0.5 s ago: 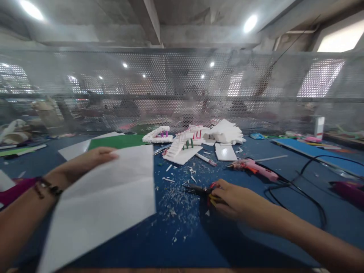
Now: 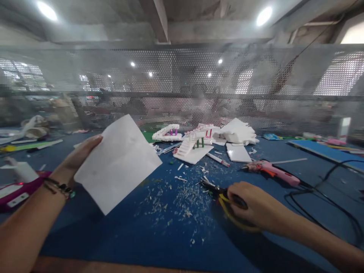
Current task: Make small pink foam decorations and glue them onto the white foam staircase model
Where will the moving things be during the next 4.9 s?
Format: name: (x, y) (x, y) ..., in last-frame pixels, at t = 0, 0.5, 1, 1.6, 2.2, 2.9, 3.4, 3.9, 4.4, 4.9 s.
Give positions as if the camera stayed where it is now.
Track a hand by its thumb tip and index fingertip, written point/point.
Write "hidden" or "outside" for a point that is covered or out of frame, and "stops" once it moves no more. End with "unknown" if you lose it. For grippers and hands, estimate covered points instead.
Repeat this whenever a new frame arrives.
white tissue sheet: (118, 163) (120, 186) (134, 184) (211, 234) (208, 238) (200, 221) (200, 227) (199, 227) (199, 216) (203, 214)
red and yellow scissors: (224, 198) (153, 152) stops
left hand: (107, 142)/(115, 141) (127, 165)/(131, 170) (136, 152)/(140, 159) (211, 187)/(210, 200) (209, 193)/(205, 208) (211, 200)/(200, 190) (212, 200)/(208, 199) (212, 201)/(205, 198) (206, 193)/(203, 194) (204, 196)/(203, 196)
right hand: (230, 203)/(230, 207) (148, 155)/(148, 150) (153, 141)/(153, 136) (213, 206)/(216, 203) (209, 207)/(215, 209) (204, 200)/(208, 206) (203, 210)/(206, 215) (206, 211)/(212, 214) (209, 188)/(213, 195) (208, 187)/(209, 197)

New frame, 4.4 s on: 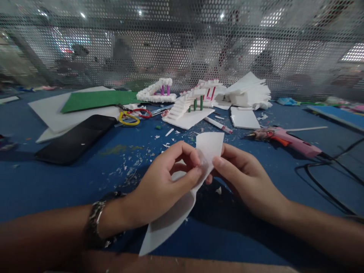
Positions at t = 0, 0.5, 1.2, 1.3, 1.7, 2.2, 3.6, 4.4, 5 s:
white tissue sheet: (185, 199) (192, 195) (207, 151) (212, 162) (185, 140) (197, 151) (203, 139) (186, 196) (193, 207)
right hand: (205, 161)/(209, 170) (203, 159)/(203, 173) (217, 145)/(207, 133) (220, 140)/(209, 130) (218, 140)/(224, 137) (221, 161)/(232, 164) (241, 115)/(239, 121) (228, 201)/(218, 208) (224, 176)/(203, 161)

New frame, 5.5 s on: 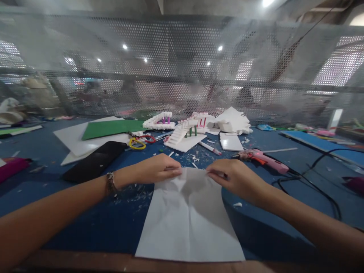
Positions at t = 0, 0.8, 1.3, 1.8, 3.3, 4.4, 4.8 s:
white tissue sheet: (189, 216) (189, 225) (188, 221) (189, 221) (204, 180) (200, 177) (200, 177)
black and silver utility knife: (163, 137) (163, 137) (163, 137) (163, 137) (163, 137) (163, 137) (180, 120)
left hand: (179, 175)/(168, 182) (172, 183)/(172, 186) (167, 184)/(170, 188) (166, 186)/(166, 190) (166, 166)/(165, 168) (170, 206)/(179, 187) (169, 199)/(179, 187)
right hand: (204, 174)/(201, 179) (202, 186)/(203, 194) (203, 189)/(200, 198) (204, 188)/(203, 195) (190, 150)/(191, 156) (154, 132)/(153, 129) (171, 112)/(166, 116)

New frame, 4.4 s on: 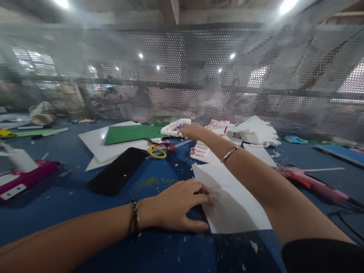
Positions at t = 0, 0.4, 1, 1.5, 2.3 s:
black and silver utility knife: (181, 143) (211, 131) (271, 168) (240, 185) (238, 197)
left hand: (203, 234)/(210, 209) (201, 225)/(211, 210) (200, 223)/(201, 228) (173, 251)/(197, 222) (168, 267)/(200, 221)
right hand: (174, 140)/(173, 136) (199, 122)/(193, 125) (255, 169)/(255, 173) (227, 188)/(219, 187) (225, 205)/(213, 201)

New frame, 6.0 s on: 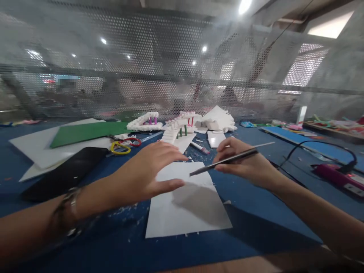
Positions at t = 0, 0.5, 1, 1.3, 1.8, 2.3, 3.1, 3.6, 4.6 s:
white tissue sheet: (187, 201) (187, 201) (187, 201) (187, 201) (187, 201) (187, 201) (194, 193) (186, 221) (176, 230)
black and silver utility knife: (225, 162) (194, 146) (187, 145) (185, 141) (189, 134) (174, 136) (146, 150) (130, 157) (130, 157)
left hand: (181, 186)/(185, 165) (188, 163)/(185, 160) (181, 162)/(177, 160) (183, 160)/(179, 159) (183, 157)/(183, 155) (162, 147)/(158, 149) (155, 170)/(156, 171) (177, 168)/(171, 177) (179, 181)/(174, 194)
right hand: (208, 170)/(213, 155) (186, 148)/(189, 112) (179, 156)/(179, 106) (178, 157)/(174, 113) (182, 151)/(178, 115) (182, 153)/(177, 127) (179, 149)/(192, 157) (190, 166)/(189, 168) (178, 190)/(182, 196)

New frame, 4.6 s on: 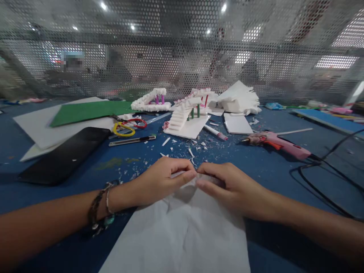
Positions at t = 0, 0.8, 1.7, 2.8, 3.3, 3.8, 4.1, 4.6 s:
white tissue sheet: (188, 231) (189, 233) (195, 240) (191, 239) (195, 233) (189, 243) (183, 253) (172, 227)
left hand: (192, 174)/(185, 187) (194, 172)/(179, 188) (197, 200)/(173, 205) (198, 198)/(184, 213) (201, 222)/(191, 206) (196, 212)/(186, 218) (197, 236)/(171, 240) (186, 185)/(166, 197)
right hand: (190, 184)/(195, 190) (196, 178)/(208, 195) (192, 203)/(219, 207) (193, 210)/(222, 217) (197, 198)/(219, 212) (190, 217)/(206, 234) (202, 246)/(226, 249) (203, 201)/(221, 215)

